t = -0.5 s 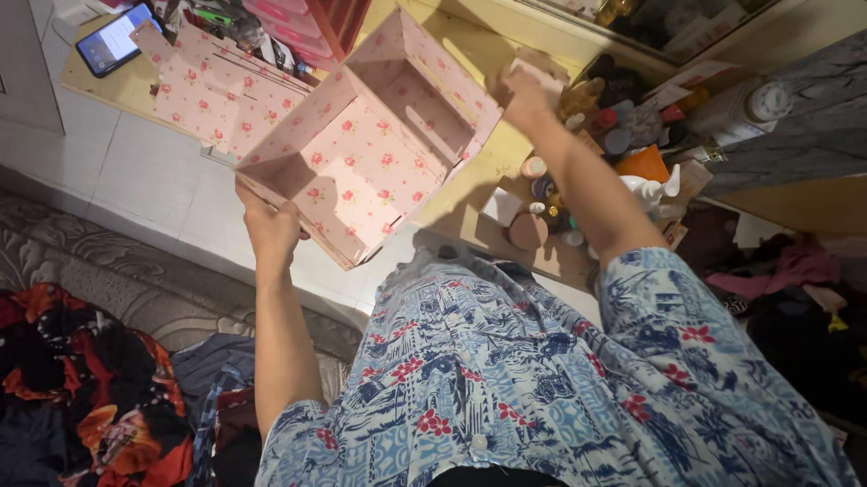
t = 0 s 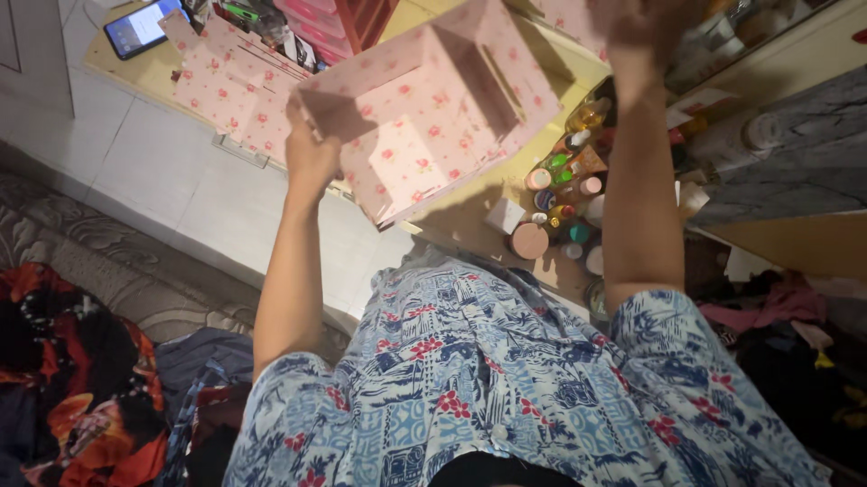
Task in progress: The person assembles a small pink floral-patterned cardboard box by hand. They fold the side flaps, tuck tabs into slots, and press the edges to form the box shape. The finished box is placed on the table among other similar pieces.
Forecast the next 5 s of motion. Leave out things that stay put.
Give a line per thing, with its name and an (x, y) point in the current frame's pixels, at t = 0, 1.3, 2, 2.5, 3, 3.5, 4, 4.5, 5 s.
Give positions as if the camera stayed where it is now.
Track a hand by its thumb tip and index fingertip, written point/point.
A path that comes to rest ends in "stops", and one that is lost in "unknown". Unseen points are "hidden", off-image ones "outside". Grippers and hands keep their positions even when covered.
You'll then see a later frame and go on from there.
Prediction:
pink floral cardboard box: (423, 111) (308, 154) (308, 154) (308, 154) (308, 154) (308, 154) (308, 154) (308, 154) (335, 139)
pink floral cardboard panel with tabs: hidden (488, 55) (455, 102) (433, 93) (407, 100) (411, 87) (418, 84) (427, 89) (432, 106)
left hand: (327, 137)/(291, 84) (426, 90)/(429, 78) (372, 97)/(368, 57) (386, 66)/(383, 55) (367, 79)/(367, 54) (376, 69)/(365, 16) (383, 59)/(372, 11) (396, 64)/(389, 17) (403, 83)/(368, 16)

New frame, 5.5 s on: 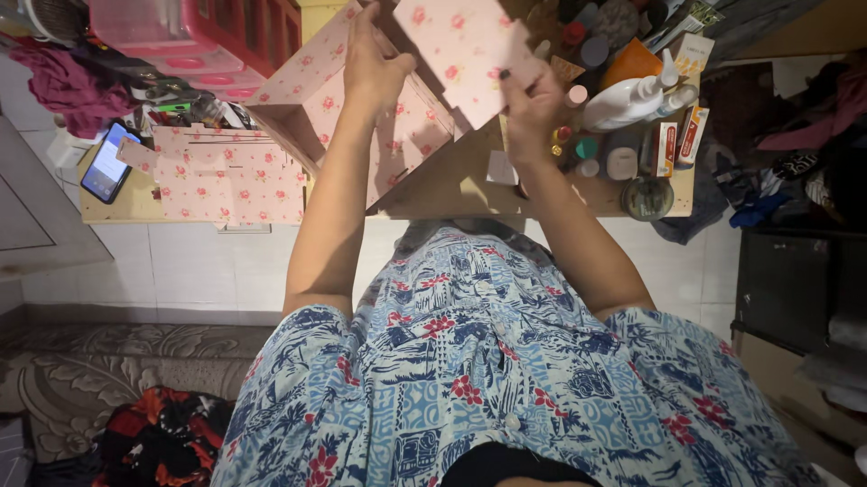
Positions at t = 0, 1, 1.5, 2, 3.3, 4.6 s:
pink floral cardboard box: (379, 101) (387, 103) (380, 106) (395, 99) (371, 76) (372, 67)
pink floral cardboard panel with tabs: (463, 49) (473, 47) (492, 39) (495, 37) (416, 20) (426, 9)
left hand: (410, 59)/(373, 3) (409, 59)/(392, 26) (440, 92)/(411, 35) (444, 78)/(417, 32) outside outside
right hand: (505, 71)/(513, 63) (504, 77)/(533, 24) (511, 58)/(536, 3) (510, 57)/(535, 6) (442, 57)/outside (451, 40)/(480, 2)

